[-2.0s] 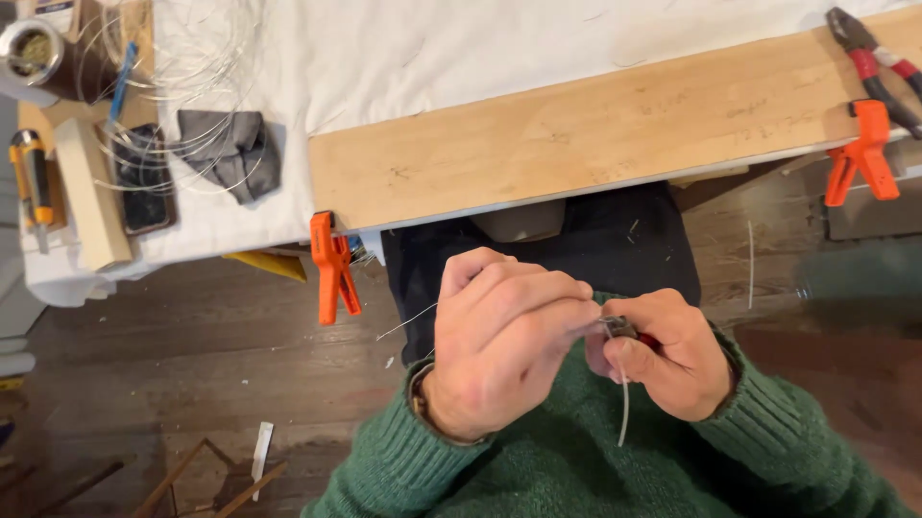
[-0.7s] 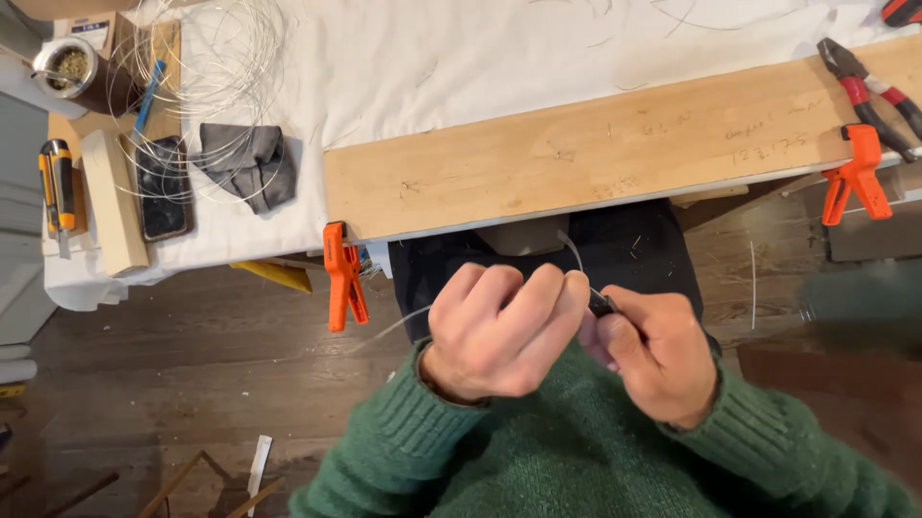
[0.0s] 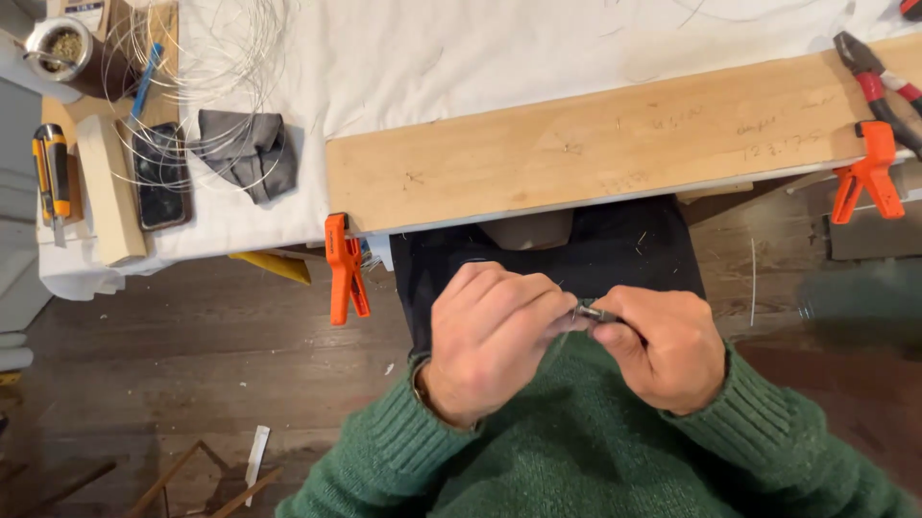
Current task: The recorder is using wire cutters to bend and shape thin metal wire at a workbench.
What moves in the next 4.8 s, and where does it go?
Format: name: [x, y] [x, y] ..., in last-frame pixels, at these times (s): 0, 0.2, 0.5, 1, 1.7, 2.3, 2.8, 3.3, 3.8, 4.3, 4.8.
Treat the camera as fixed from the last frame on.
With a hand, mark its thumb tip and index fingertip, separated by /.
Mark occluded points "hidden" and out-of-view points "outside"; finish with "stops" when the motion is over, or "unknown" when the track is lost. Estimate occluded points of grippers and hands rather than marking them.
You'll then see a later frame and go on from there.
small red-handled wire cutters: [608, 318] [604, 310] [602, 317] [595, 316] [589, 317] [582, 309] [596, 317] [586, 319] [588, 314] [591, 325] [594, 318]
length of thin silver wire: [573, 312] [576, 300] [574, 289] [552, 310] [543, 300] [555, 286] [550, 309] [557, 307] [553, 290] [553, 320] [567, 306]
left hand: [577, 316]/[564, 293] [569, 311]/[564, 317] [557, 296]/[552, 277] [542, 332]/[551, 320] [534, 296]/[525, 293] [542, 303]/[542, 271] [535, 323]/[546, 315] [540, 314]/[543, 318] [539, 303]/[537, 279] [543, 319]/[547, 332] [540, 332]/[546, 293]
right hand: [590, 326]/[598, 321] [587, 315]/[593, 313] [602, 322]/[588, 347] [582, 328]/[597, 329] [589, 319]/[588, 358] [594, 313]/[576, 361] [583, 323]/[597, 333] [571, 326]/[584, 328] [588, 319]/[581, 345] [582, 334]/[591, 342] [589, 319]/[594, 346]

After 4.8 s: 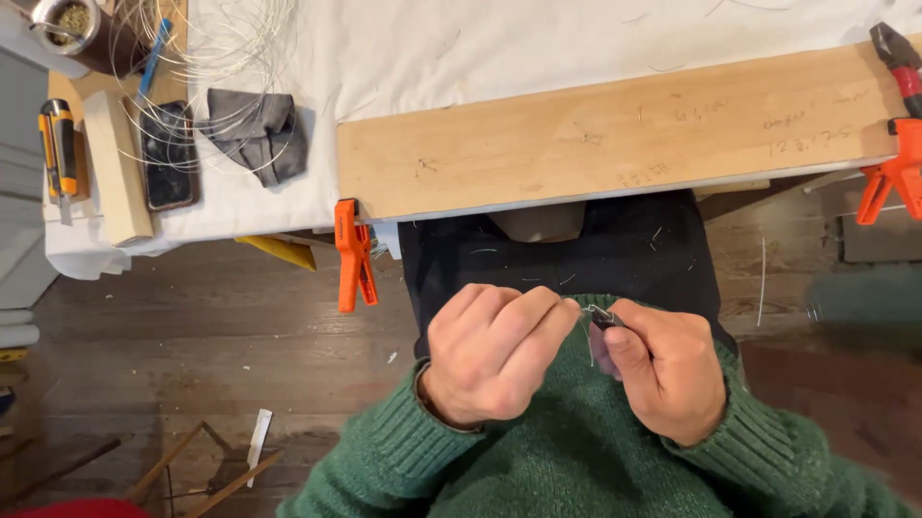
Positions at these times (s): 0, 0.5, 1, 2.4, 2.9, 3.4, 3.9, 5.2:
small red-handled wire cutters: [609, 322] [619, 323] [632, 352] [602, 329] [596, 328] [615, 317] [650, 283] [617, 317]
length of thin silver wire: [583, 309] [585, 310] [593, 343] [569, 315] [569, 317] [582, 302] [573, 302] [569, 302]
left hand: [554, 337]/[564, 297] [578, 310]/[571, 298] [586, 335]/[583, 337] [576, 340]/[592, 273] [571, 334]/[600, 295] [574, 336]/[585, 306] [565, 319]/[567, 293] [557, 308]/[562, 306]
right hand: [605, 323]/[607, 350] [612, 327]/[606, 332] [607, 356]/[628, 336] [587, 347]/[589, 321] [588, 342]/[588, 319] [616, 322]/[599, 295] [619, 298]/[612, 301] [592, 325]/[587, 302]

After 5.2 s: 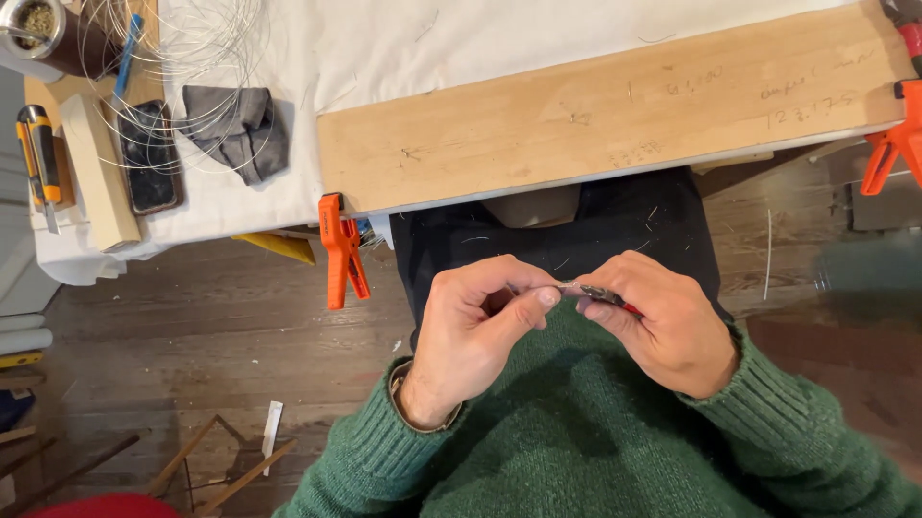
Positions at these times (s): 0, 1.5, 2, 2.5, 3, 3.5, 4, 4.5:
small red-handled wire cutters: [612, 299] [677, 242] [667, 282] [645, 285] [715, 240] [717, 239] [730, 227] [741, 222]
length of thin silver wire: [562, 286] [549, 250] [596, 258] [611, 260] [566, 219] [574, 235] [579, 235] [576, 225]
left hand: [549, 293]/[554, 291] [457, 280]/[457, 278] [576, 283]/[559, 246] [606, 264]/[604, 252] [457, 235]/[472, 231] [430, 241]/[433, 246] [465, 273]/[452, 253] [491, 278]/[492, 287]
right hand: [587, 309]/[581, 285] [664, 251]/[653, 276] [651, 283]/[638, 306] [628, 287]/[616, 303] [699, 249]/[670, 279] [716, 252]/[684, 276] [724, 238]/[700, 265] [717, 224]/[698, 197]

